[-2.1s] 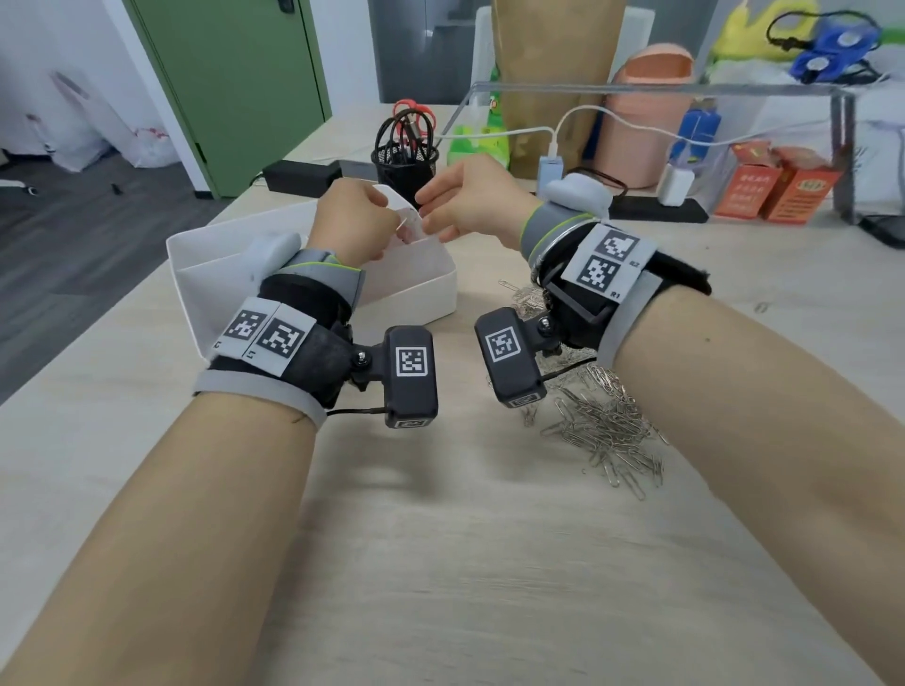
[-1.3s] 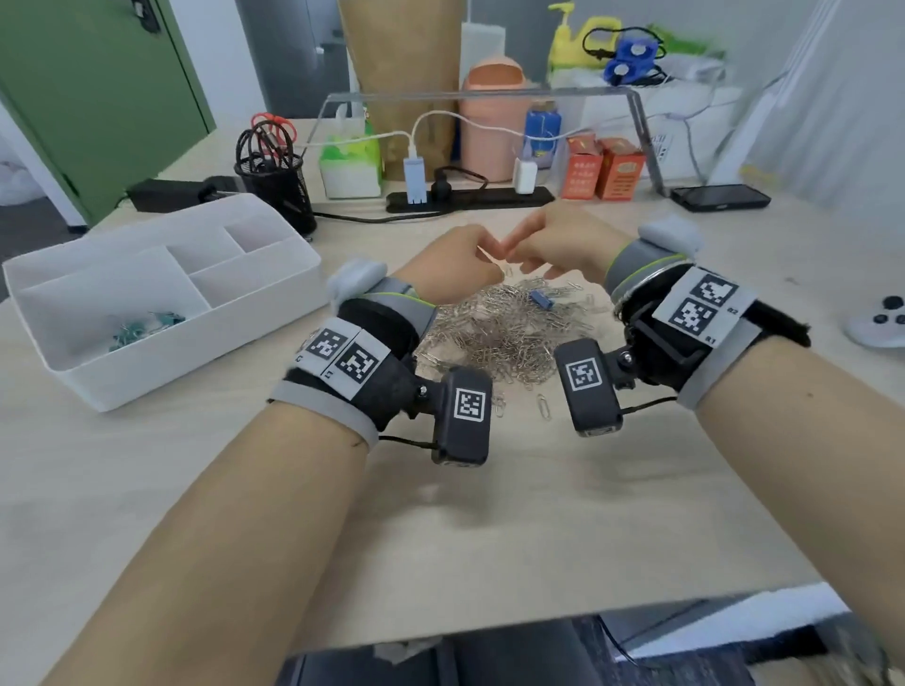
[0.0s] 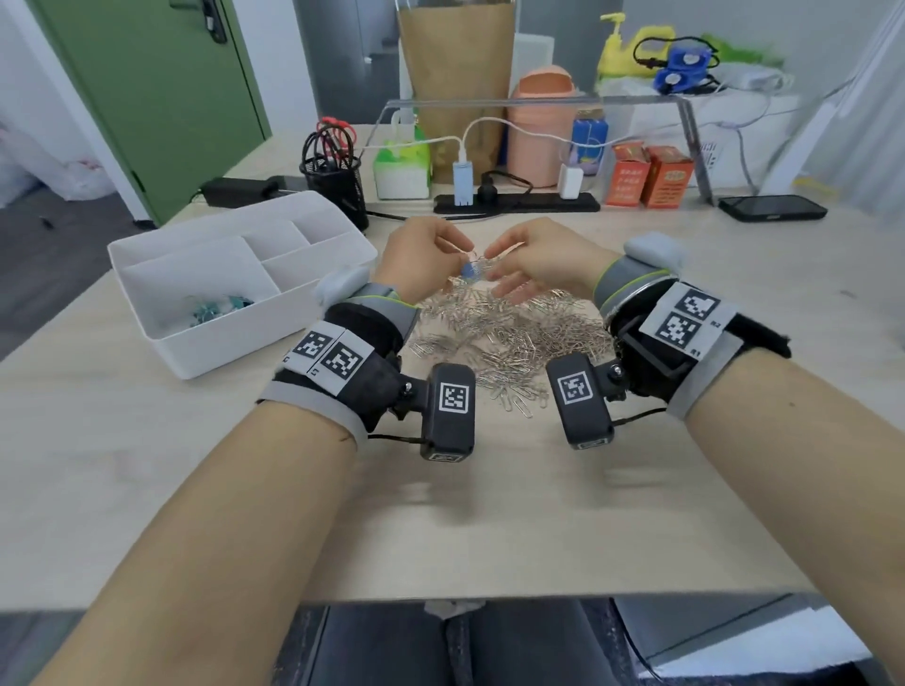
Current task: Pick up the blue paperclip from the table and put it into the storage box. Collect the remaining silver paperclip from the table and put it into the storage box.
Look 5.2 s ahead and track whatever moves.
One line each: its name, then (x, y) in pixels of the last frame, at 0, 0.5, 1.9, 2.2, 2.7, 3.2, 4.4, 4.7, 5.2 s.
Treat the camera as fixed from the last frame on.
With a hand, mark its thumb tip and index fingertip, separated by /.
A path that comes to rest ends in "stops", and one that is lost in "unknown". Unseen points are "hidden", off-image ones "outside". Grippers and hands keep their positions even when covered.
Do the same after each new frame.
white storage box: (238, 280) (238, 280) (238, 280) (238, 280) (238, 280) (238, 280) (266, 274) (335, 259) (366, 271)
small blue clip: (468, 269) (280, 226) hidden hidden hidden hidden hidden hidden hidden
bunch of silver paperclips: (506, 339) (506, 339) (515, 327) (509, 337) (503, 322) (503, 330) (512, 359) stops
left hand: (461, 256)/(470, 252) (272, 228)/(284, 224) (465, 250)/(438, 265) (498, 272)/(479, 276) (475, 221)/(461, 247) (489, 233)/(489, 273) (384, 284)/(365, 267) (437, 282)/(418, 264) (471, 321)/(445, 339)
right hand: (495, 270)/(486, 256) (394, 255)/(389, 248) (546, 292)/(577, 281) (499, 309)/(519, 283) (486, 251)/(510, 248) (482, 282)/(472, 274) (555, 298)/(553, 291) (581, 313)/(588, 293) (534, 309)/(552, 291)

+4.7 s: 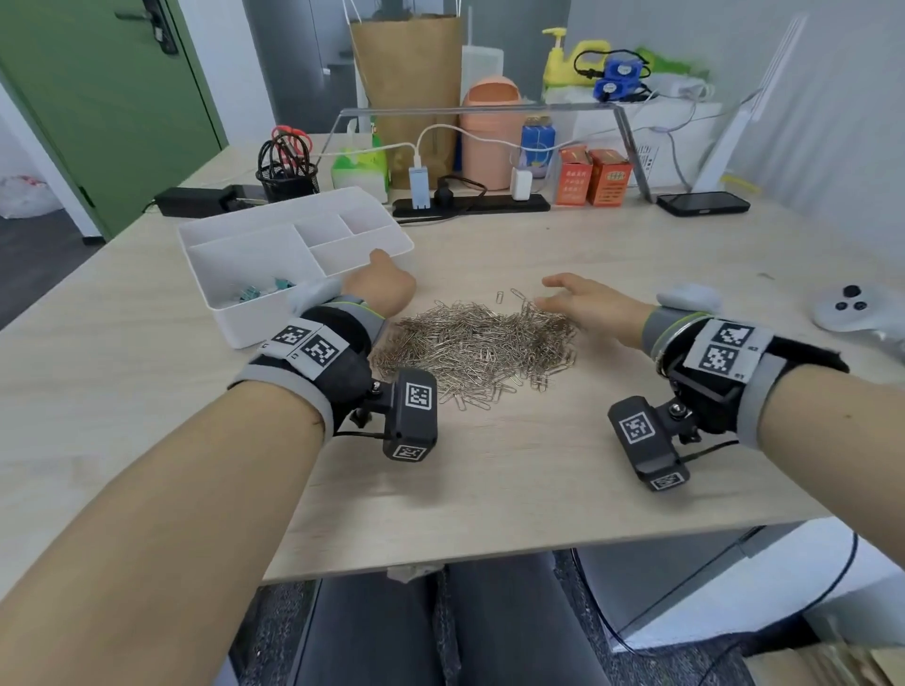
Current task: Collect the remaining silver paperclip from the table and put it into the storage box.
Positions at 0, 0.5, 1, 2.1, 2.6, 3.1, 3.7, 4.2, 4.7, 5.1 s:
white storage box: (294, 259) (328, 266) stops
bunch of silver paperclips: (474, 348) (473, 349) (470, 363) (464, 358) (464, 358) (466, 346) (461, 341) (452, 337) (437, 325) (412, 245)
left hand: (397, 280)/(378, 264) (430, 315)/(408, 334) (451, 307)/(445, 306) (353, 291)/(342, 278) (445, 311)/(390, 284) (464, 394)/(422, 351) (463, 388)/(438, 342) (442, 355)/(438, 326) (431, 337)/(417, 330) (403, 261)/(401, 254)
right hand: (532, 303)/(539, 285) (489, 301)/(506, 285) (461, 318)/(447, 308) (522, 317)/(538, 316) (503, 351)/(549, 337) (483, 392)/(493, 337) (466, 380)/(463, 328) (458, 362)/(456, 319) (443, 338)/(445, 313) (424, 260)/(425, 239)

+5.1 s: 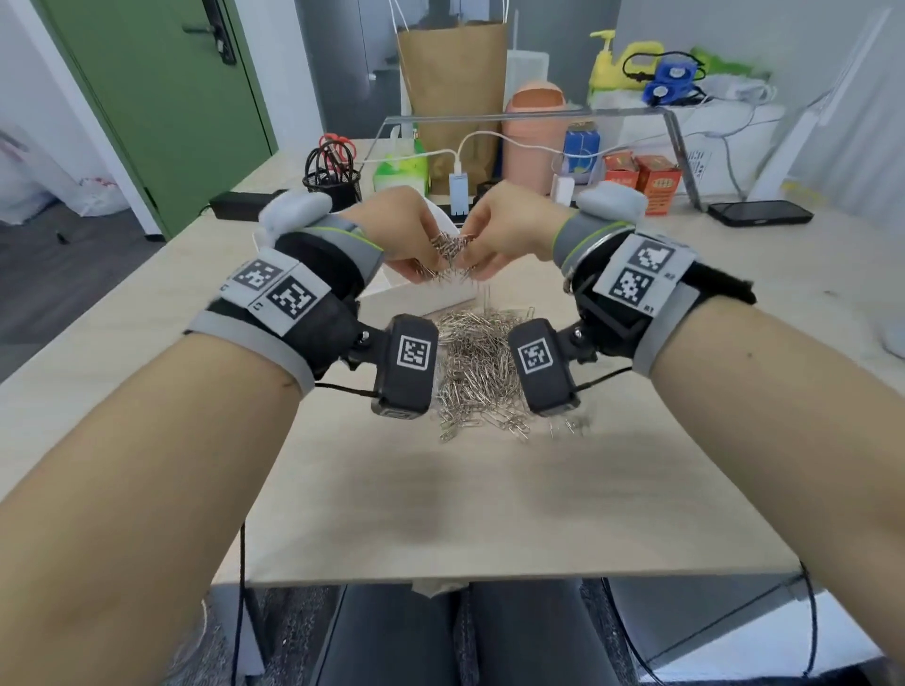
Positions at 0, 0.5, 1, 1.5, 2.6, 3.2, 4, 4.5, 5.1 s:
bunch of silver paperclips: (450, 253) (429, 242) (480, 367) (480, 367) (496, 375) (490, 349) (476, 359) (472, 329) (429, 228)
left hand: (440, 267)/(438, 260) (417, 263)/(416, 254) (425, 253)/(430, 249) (447, 309)/(455, 301) (478, 398)/(435, 339) (479, 381)/(463, 345) (463, 374)/(459, 348) (467, 350)/(460, 329) (424, 250)/(420, 246)
right hand: (460, 267)/(463, 245) (438, 257)/(437, 246) (456, 241)/(436, 236) (513, 285)/(494, 285) (517, 364)/(536, 311) (496, 381)/(498, 328) (477, 377)/(477, 337) (476, 339)/(475, 316) (436, 240)/(434, 228)

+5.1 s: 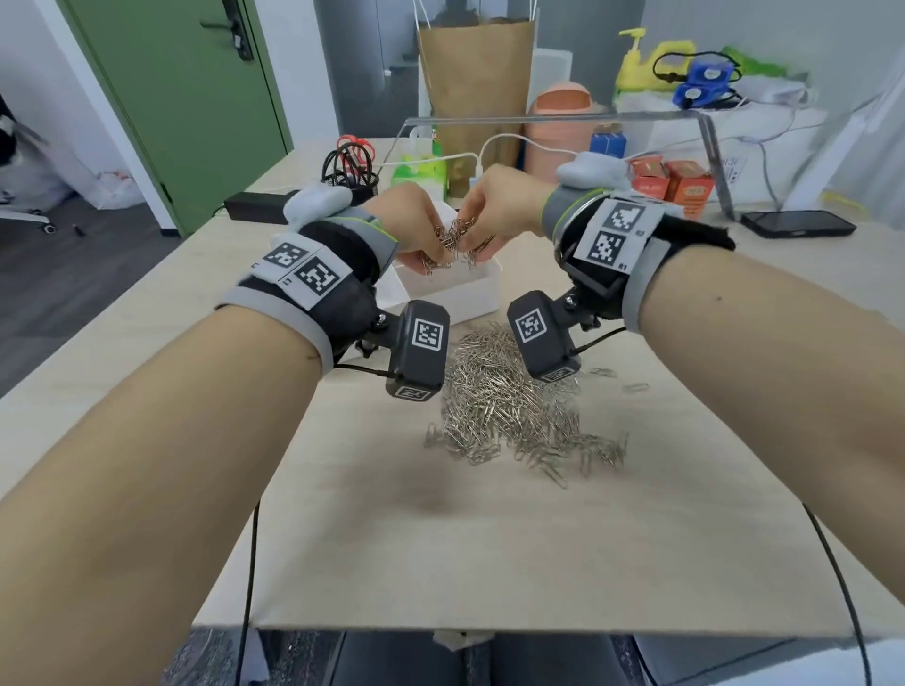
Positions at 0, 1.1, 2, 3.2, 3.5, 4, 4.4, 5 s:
bunch of silver paperclips: (452, 240) (512, 389) (519, 408) (511, 367) (510, 363) (496, 345) (475, 280) (503, 403)
left hand: (446, 262)/(441, 257) (487, 358)/(487, 339) (500, 390)/(466, 358) (502, 397)/(490, 372) (502, 393)/(484, 375) (492, 378)/(478, 366) (465, 304)/(458, 298) (434, 269)/(436, 267)
right hand: (459, 252)/(456, 239) (509, 350)/(496, 336) (537, 393)/(571, 371) (521, 403)/(529, 361) (513, 389)/(523, 347) (505, 368)/(511, 336) (479, 296)/(483, 282) (470, 256)/(457, 246)

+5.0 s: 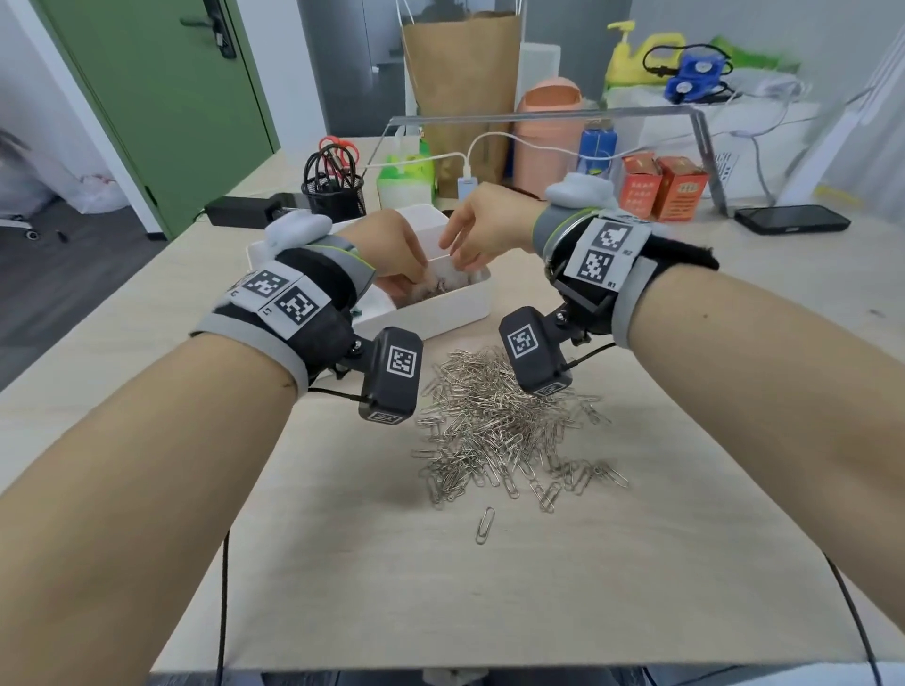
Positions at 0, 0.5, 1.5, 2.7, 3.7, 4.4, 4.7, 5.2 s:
bunch of silver paperclips: (492, 421) (492, 421) (526, 437) (505, 405) (492, 376) (493, 357) (484, 346) (450, 245)
left hand: (421, 278)/(424, 275) (458, 275)/(468, 279) (491, 501)/(455, 384) (508, 442)/(477, 394) (493, 403)/(473, 374) (497, 382)/(477, 354) (485, 369)/(471, 344) (459, 260)/(443, 252)
right hand: (459, 263)/(445, 252) (506, 278)/(489, 277) (587, 490)/(620, 414) (519, 454)/(519, 398) (500, 402)/(500, 361) (502, 373)/(498, 343) (494, 361)/(491, 330) (460, 256)/(461, 234)

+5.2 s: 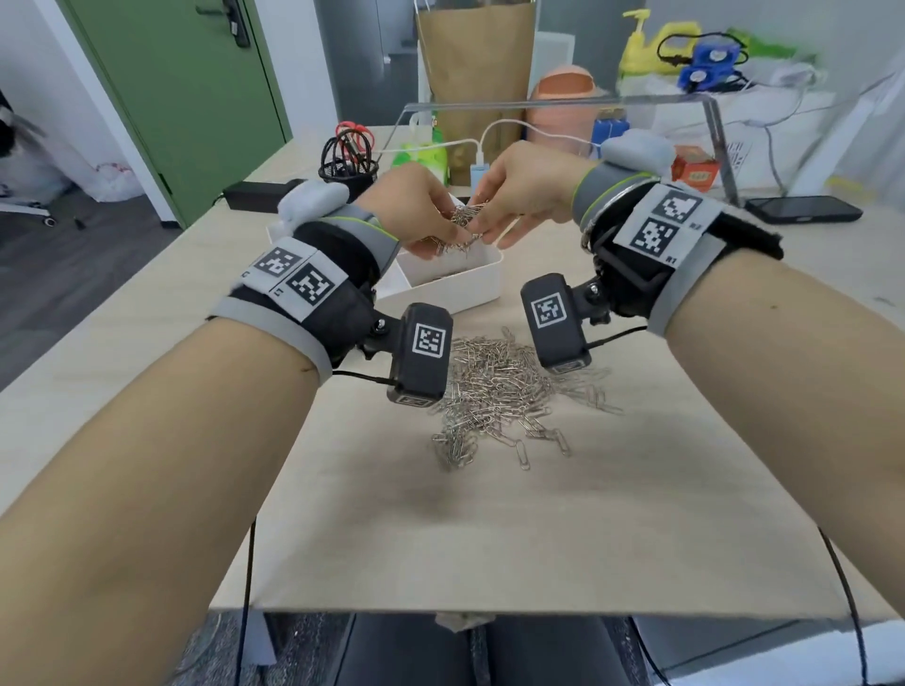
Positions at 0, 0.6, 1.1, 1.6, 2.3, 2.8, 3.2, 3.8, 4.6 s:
bunch of silver paperclips: (464, 223) (492, 388) (497, 382) (512, 388) (498, 368) (494, 314) (486, 310) (455, 247) (505, 382)
left hand: (472, 239)/(457, 230) (462, 250)/(467, 253) (464, 349)/(480, 348) (473, 436)/(445, 346) (495, 405)/(483, 354) (487, 346)/(472, 336) (486, 333)/(471, 324) (447, 251)/(446, 244) (471, 316)/(487, 301)
right hand: (473, 234)/(474, 213) (487, 237)/(480, 237) (504, 369)/(489, 345) (561, 418)/(577, 350) (500, 403)/(499, 353) (505, 340)/(503, 315) (489, 332)/(490, 308) (465, 245)/(460, 231) (525, 293)/(511, 293)

